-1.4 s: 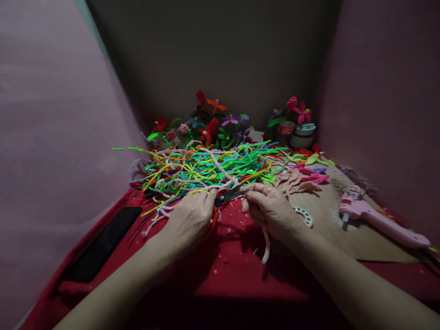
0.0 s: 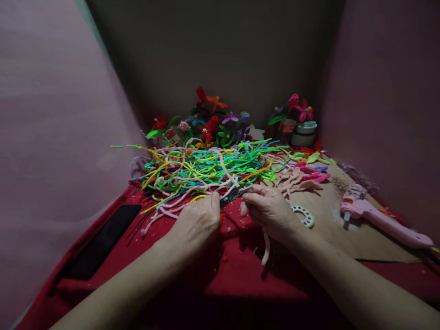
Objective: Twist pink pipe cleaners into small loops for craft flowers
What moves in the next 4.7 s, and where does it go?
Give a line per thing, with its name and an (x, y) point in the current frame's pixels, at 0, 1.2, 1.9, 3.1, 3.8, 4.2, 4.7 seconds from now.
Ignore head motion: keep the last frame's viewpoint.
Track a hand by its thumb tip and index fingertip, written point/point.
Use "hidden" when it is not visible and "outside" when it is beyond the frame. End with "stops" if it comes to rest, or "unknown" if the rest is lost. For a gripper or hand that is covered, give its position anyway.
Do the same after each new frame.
pale pink pipe cleaner: (243, 192) (231, 193) (231, 198) (243, 194) (242, 195) stops
red-handled scissors: (223, 203) (212, 229) (212, 229) (212, 225) (214, 210) stops
left hand: (211, 209)/(215, 207) (228, 189)/(232, 189) (230, 185)/(227, 200) (204, 225)/(203, 227) (201, 214)/(208, 204) stops
right hand: (244, 199)/(245, 204) (237, 198)/(232, 202) (233, 200)/(231, 210) (244, 195)/(243, 196) (243, 197)/(243, 197) (243, 201)/(244, 202) (242, 202)/(241, 200)

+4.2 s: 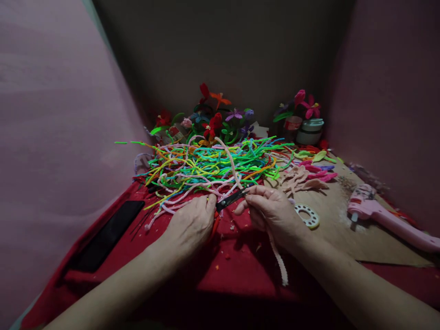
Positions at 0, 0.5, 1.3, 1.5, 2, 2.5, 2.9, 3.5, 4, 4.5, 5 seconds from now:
pale pink pipe cleaner: (245, 195) (244, 195) (246, 194) (248, 189) (239, 195) (228, 200) (213, 174) (218, 183) (223, 185) (223, 178) (215, 176)
red-handled scissors: (219, 207) (219, 207) (213, 202) (211, 212) (210, 219) stops
left hand: (205, 212)/(212, 204) (203, 213)/(211, 204) (200, 213)/(208, 207) (195, 218)/(205, 212) (229, 186)/(232, 183) (211, 163)/(211, 162) (186, 155)/(183, 154) (204, 162)/(204, 162) (216, 169)/(219, 170) (220, 169)/(227, 170) (218, 168)/(224, 175)
right hand: (247, 198)/(248, 200) (246, 199)/(244, 198) (245, 195)/(245, 198) (249, 188)/(250, 193) (240, 194)/(238, 198) (232, 209)/(228, 217) (258, 201)/(248, 182) (223, 184)/(221, 195) (226, 178)/(228, 187) (223, 187)/(223, 199) (229, 185)/(228, 190)

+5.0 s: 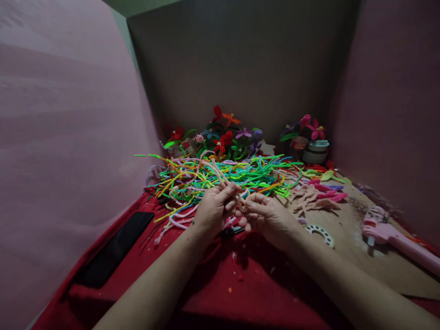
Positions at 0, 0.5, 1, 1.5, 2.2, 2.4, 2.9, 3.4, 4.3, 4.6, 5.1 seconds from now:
pale pink pipe cleaner: (232, 191) (232, 190) (233, 190) (234, 192) (235, 191) (236, 192) (240, 191) (240, 193) (245, 197) (244, 197) (245, 211)
left hand: (236, 184)/(240, 190) (239, 183)/(240, 191) (248, 195)/(243, 202) (250, 198)/(241, 211) (244, 194)/(241, 199) (248, 199)/(244, 205) (247, 198)/(242, 203) (248, 197)/(243, 202) (247, 201)/(250, 201) (246, 204)/(250, 206) (245, 215)/(245, 221)
right hand: (246, 200)/(244, 206) (243, 205)/(249, 208) (244, 204)/(244, 211) (246, 205)/(251, 216) (245, 204)/(251, 219) (248, 205)/(246, 215) (245, 206)/(249, 218) (246, 208)/(248, 218) (249, 206)/(251, 213) (251, 210)/(253, 217) (250, 217)/(248, 225)

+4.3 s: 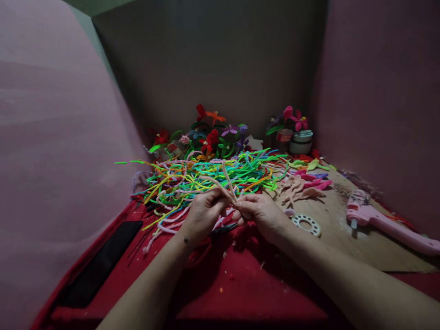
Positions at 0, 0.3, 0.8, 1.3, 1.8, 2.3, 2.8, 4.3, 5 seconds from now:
pale pink pipe cleaner: (230, 195) (229, 196) (231, 210) (232, 204) (228, 208) (231, 198) (232, 193) (236, 219) (237, 226)
left hand: (232, 199)/(236, 199) (231, 203)/(236, 204) (231, 214)/(232, 220) (235, 208)/(233, 212) (231, 211)/(232, 205) (234, 205)/(230, 213) (230, 197)/(228, 205) (238, 204)/(232, 209) (237, 204)/(232, 210)
right hand: (235, 204)/(237, 211) (236, 208)/(240, 215) (236, 215)/(236, 223) (237, 210)/(236, 218) (232, 206)/(238, 216) (234, 209)/(239, 219) (231, 203)/(234, 217) (234, 213)/(241, 224) (233, 219)/(238, 228)

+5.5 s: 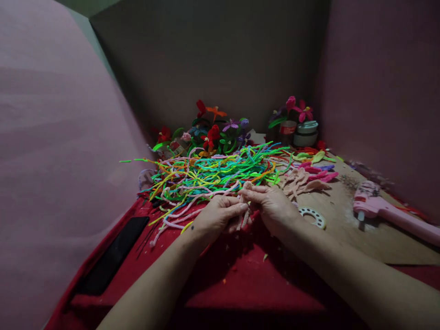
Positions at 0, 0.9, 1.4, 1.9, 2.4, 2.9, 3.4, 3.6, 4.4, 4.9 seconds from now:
pale pink pipe cleaner: (245, 209) (243, 201) (248, 195) (248, 193) (247, 200) (246, 208) (246, 214) (245, 215) (241, 216) (240, 216)
left hand: (250, 205)/(248, 225) (245, 203)/(241, 219) (244, 205)/(241, 214) (234, 203)/(236, 199) (241, 203)/(249, 203) (235, 202)/(247, 200) (237, 212)/(244, 210) (238, 216)/(240, 218) (229, 220)/(230, 228) (235, 224)/(243, 225)
right hand: (241, 192)/(241, 196) (242, 190)/(243, 197) (248, 184)/(253, 189) (251, 184)/(256, 186) (247, 187)/(250, 194) (240, 195)/(240, 196) (236, 204)/(245, 205) (234, 205)/(244, 211) (234, 215)/(242, 220) (234, 215)/(239, 221)

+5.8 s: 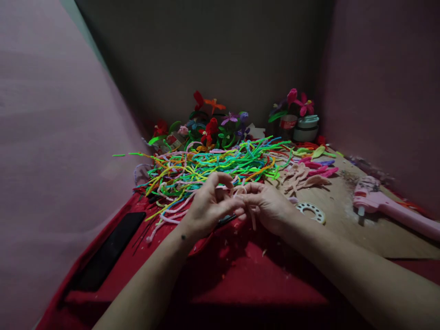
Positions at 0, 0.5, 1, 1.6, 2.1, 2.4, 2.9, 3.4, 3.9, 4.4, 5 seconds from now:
pale pink pipe cleaner: (243, 196) (244, 188) (246, 188) (244, 190) (243, 191) (236, 182) (233, 178) (235, 181) (238, 183) (240, 192) (240, 195)
left hand: (239, 198)/(231, 185) (252, 204)/(249, 188) (245, 213)/(246, 189) (243, 194)/(241, 195) (245, 196)/(242, 202) (234, 187)/(234, 194) (234, 189)/(232, 192) (238, 191)/(237, 192) (240, 194)/(242, 194) (244, 199)/(238, 202) (237, 203)/(236, 207)
right hand: (236, 197)/(242, 195) (243, 188)/(245, 185) (248, 181)/(251, 181) (243, 184)/(248, 187) (244, 183)/(249, 191) (236, 192)/(237, 200) (243, 179)/(246, 184) (242, 183)/(244, 187) (236, 189)/(240, 196) (244, 179)/(243, 191) (242, 183)/(243, 193)

